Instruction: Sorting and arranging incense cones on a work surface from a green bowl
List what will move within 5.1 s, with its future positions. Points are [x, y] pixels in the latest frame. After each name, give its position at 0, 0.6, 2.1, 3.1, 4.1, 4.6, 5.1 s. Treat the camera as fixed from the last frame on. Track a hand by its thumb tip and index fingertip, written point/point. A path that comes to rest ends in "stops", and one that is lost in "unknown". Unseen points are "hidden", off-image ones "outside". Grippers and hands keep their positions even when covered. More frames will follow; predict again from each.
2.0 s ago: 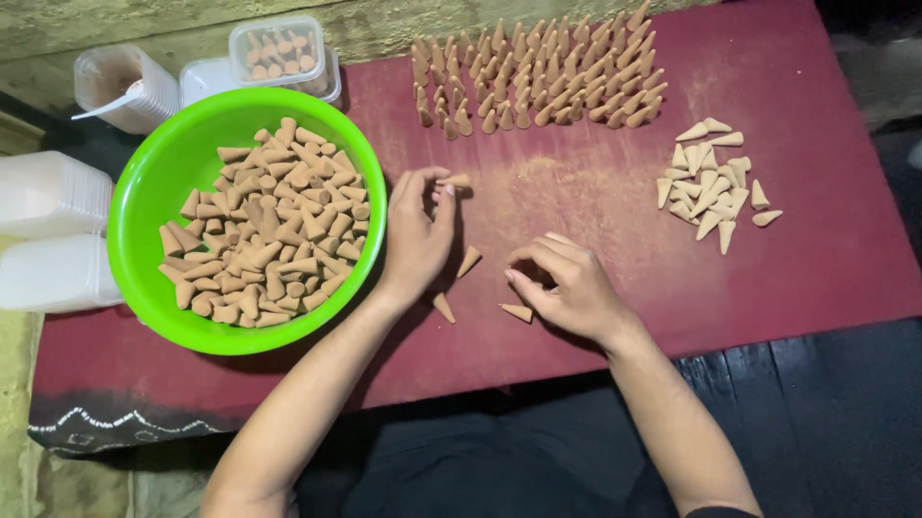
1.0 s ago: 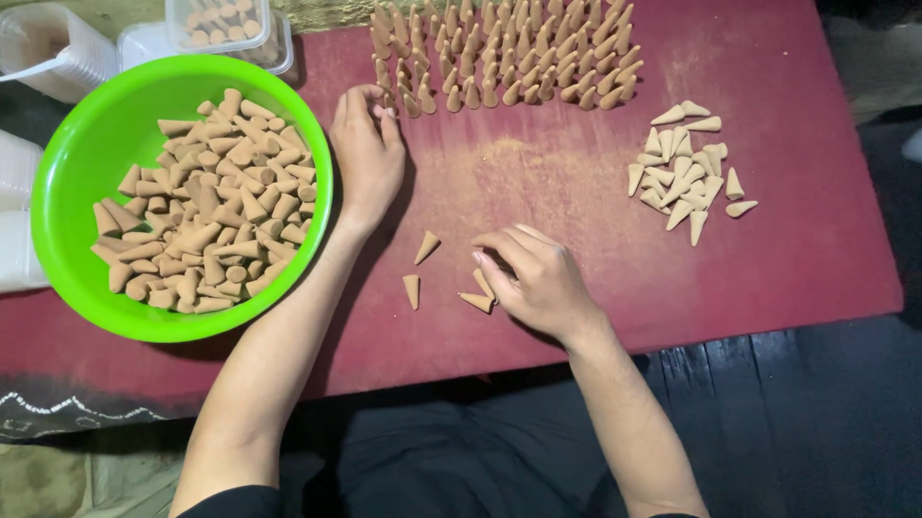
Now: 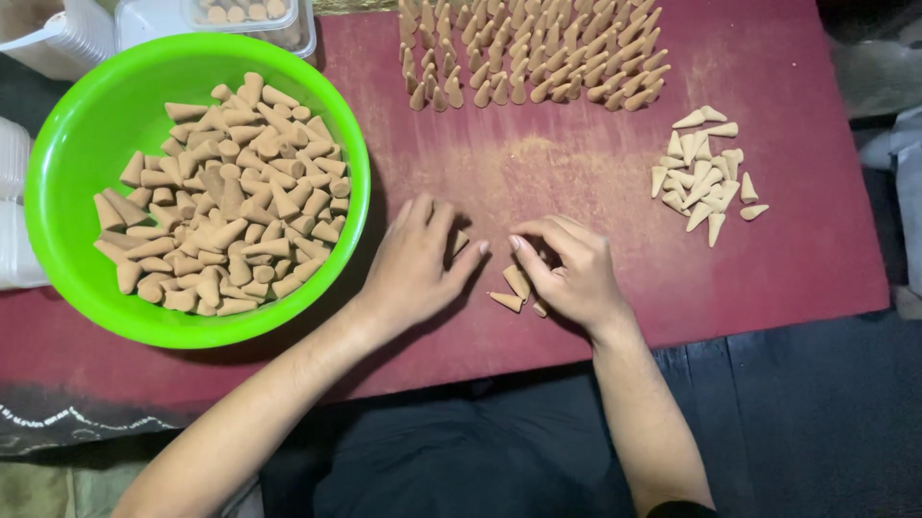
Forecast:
brown incense cone: [460, 242] [460, 242] [460, 242] [460, 242] [432, 127] stops
brown incense cone: [435, 288] [433, 285] [432, 163] [414, 156] [407, 149] [412, 142] [450, 136]
brown incense cone: hidden [586, 275] [595, 113] [427, 97] [434, 104] stops
left hand: [484, 251]/[459, 228] [449, 319]/[460, 291] [440, 161]/[434, 146] [419, 150]/[415, 140] [411, 147]/[408, 133] [413, 148]/[409, 132] [426, 153]/[420, 133]
right hand: [511, 240]/[508, 233] [575, 315]/[575, 280] [603, 107]/[598, 99] [434, 123]/[420, 114] [441, 134]/[433, 119] [441, 123]/[433, 107] [463, 128]/[457, 120]

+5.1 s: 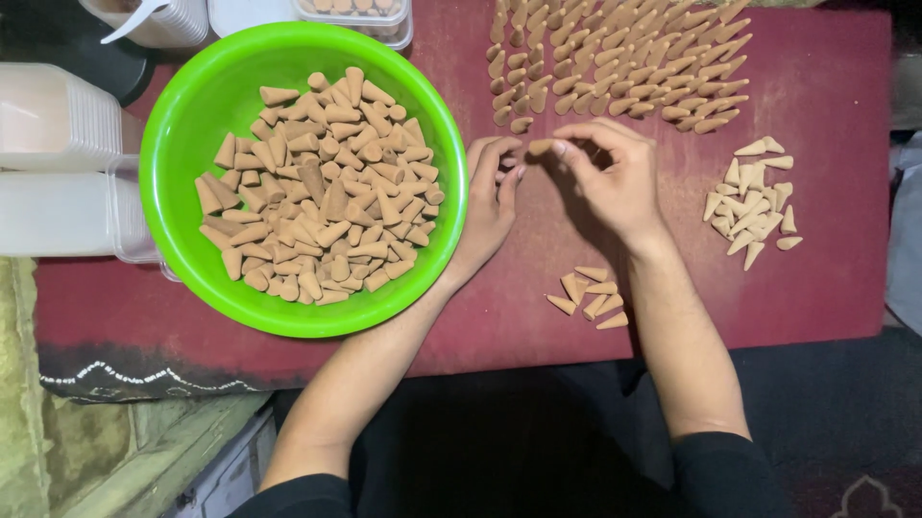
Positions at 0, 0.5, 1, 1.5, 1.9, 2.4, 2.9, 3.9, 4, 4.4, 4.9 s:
brown incense cone: [540, 147] [537, 121] stops
brown incense cone: [562, 304] [562, 304] [562, 304] [562, 304] [562, 304] [562, 304] [562, 304] [562, 304] [562, 304] [584, 238] [616, 142]
brown incense cone: [592, 273] [592, 273] [592, 273] [582, 243] [564, 124] stops
left hand: [519, 164]/[519, 146] [516, 167]/[524, 149] [547, 185]/[547, 180] [547, 187]/[545, 183] [535, 182]/[536, 179] [538, 185]/[539, 172] [545, 192]/[546, 180] [540, 188]/[541, 176] [541, 188]/[541, 179] [547, 192]/[548, 182] [547, 193]/[548, 180]
right hand: [556, 143]/[553, 136] [545, 114]/[545, 107] [594, 260]/[594, 250] [591, 253]/[593, 251] [567, 128]/[572, 119] [583, 168]/[584, 155] [562, 284]/[574, 277] [592, 128]/[601, 107] [594, 164]/[599, 148] [558, 312]/[565, 299] [616, 145]/[623, 129]

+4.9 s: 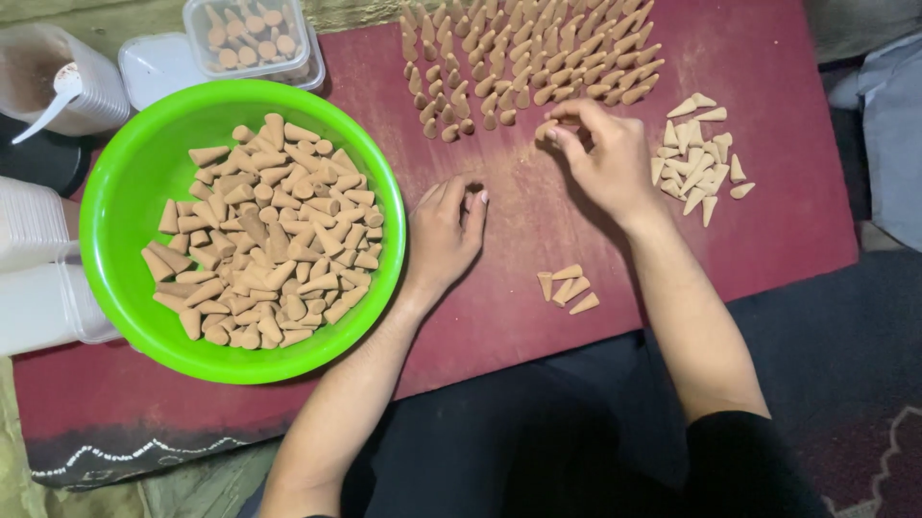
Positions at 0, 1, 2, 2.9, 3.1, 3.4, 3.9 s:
brown incense cone: [545, 131] [528, 116] stops
brown incense cone: [568, 272] [566, 272] [548, 116] [546, 108] stops
brown incense cone: [545, 285] [545, 285] [545, 285] [545, 285] [540, 260] [573, 150] [563, 109]
right hand: [545, 133]/[546, 117] [565, 288]/[559, 269] [546, 116]/[551, 103] [537, 300]/[537, 265] [540, 275]/[550, 257] [577, 160]/[577, 151] [565, 113]/[568, 104]

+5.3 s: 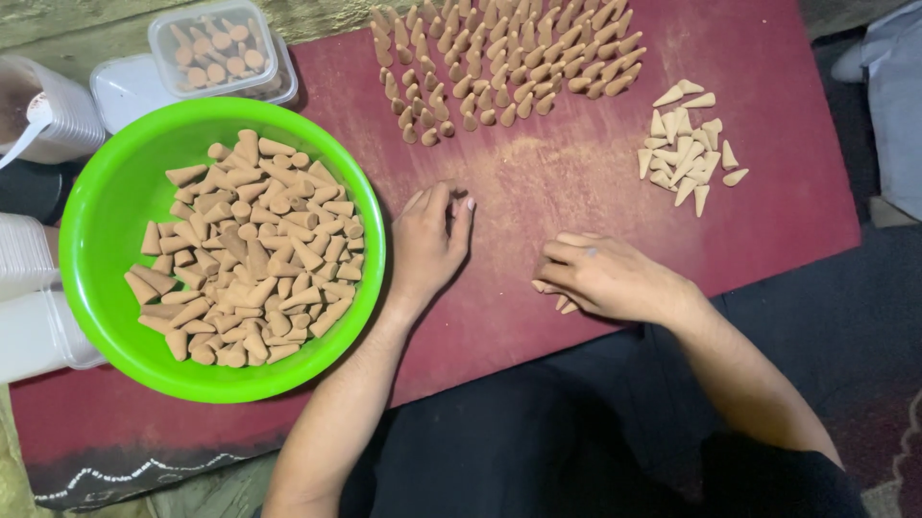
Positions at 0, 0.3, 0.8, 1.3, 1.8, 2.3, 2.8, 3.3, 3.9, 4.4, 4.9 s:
brown incense cone: [545, 286] [557, 174] [561, 100] stops
brown incense cone: [562, 301] [562, 301] [562, 301] [562, 301] [567, 297] [563, 235] [567, 127] [554, 149] [581, 109] stops
right hand: [541, 291]/[546, 283] [555, 192]/[560, 177] [563, 102]/[571, 94] [571, 163]/[569, 157] [583, 292]/[575, 294] [568, 244]/[578, 234] [591, 108]/[593, 101] [553, 162]/[549, 145] [572, 116]/[582, 102] [572, 239]/[574, 222] [583, 321]/[590, 314]

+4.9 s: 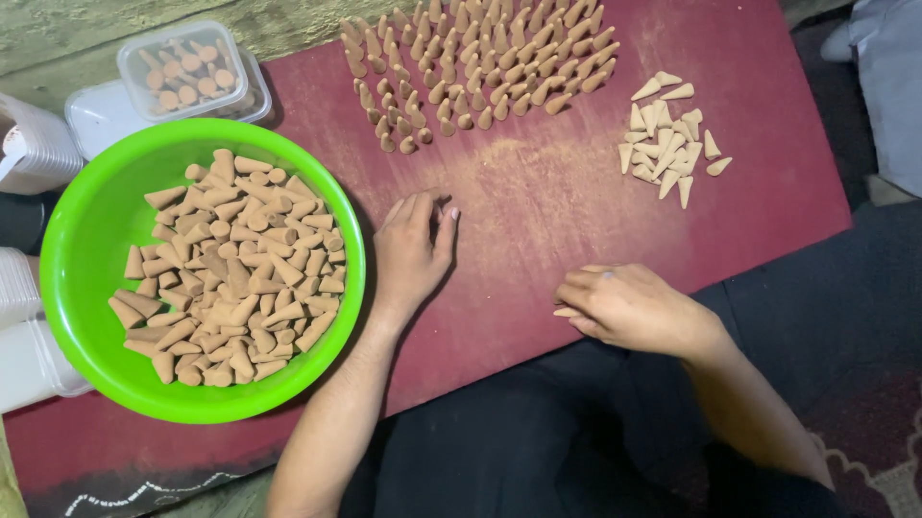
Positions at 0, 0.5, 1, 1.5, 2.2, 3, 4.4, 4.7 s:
brown incense cone: [566, 312] [596, 123] [578, 105] stops
brown incense cone: hidden hidden hidden hidden hidden hidden [550, 231] [565, 213]
left hand: [453, 210]/[447, 199] [451, 211]/[444, 204] [452, 213]/[447, 203] [466, 270]/[461, 262] [256, 274]/[244, 243] [262, 248]/[255, 221] [511, 236]/[528, 225] [543, 220]/[553, 204]
right hand: [570, 320]/[578, 313] [592, 123]/[601, 115] [580, 114]/[594, 90] [564, 168]/[564, 157] [572, 176]/[567, 172] [564, 182]/[557, 179] [557, 250]/[563, 233] [565, 221]/[557, 206]

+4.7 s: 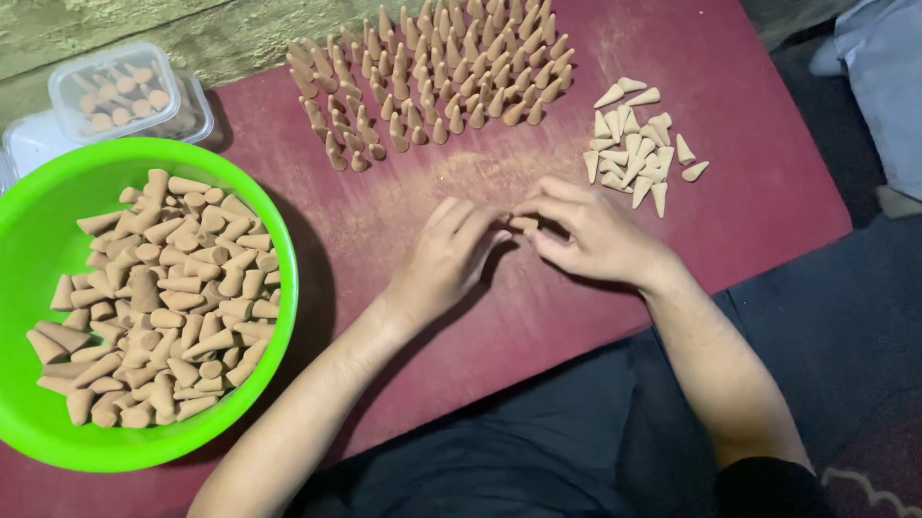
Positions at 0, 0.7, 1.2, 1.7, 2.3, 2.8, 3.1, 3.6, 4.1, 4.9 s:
brown incense cone: [524, 223] [554, 107] stops
brown incense cone: hidden [470, 233] [478, 221] [569, 108] [579, 93] [570, 100] stops
left hand: [502, 232]/[509, 213] [502, 245]/[479, 228] [487, 228]/[477, 202] [497, 230]/[498, 207] [517, 260]/[519, 230] [484, 310]/[463, 242] [451, 401]/[438, 324] [354, 444]/[330, 396] [268, 440]/[256, 450] [244, 419]/[248, 401]
right hand: [526, 232]/[515, 216] [556, 124]/[565, 89] [488, 225]/[482, 211] [573, 103]/[575, 93] [576, 99]/[584, 79] [492, 272]/[474, 218] [521, 324]/[490, 254] [522, 330]/[485, 279] [571, 229]/[567, 237] [579, 164]/[596, 88]

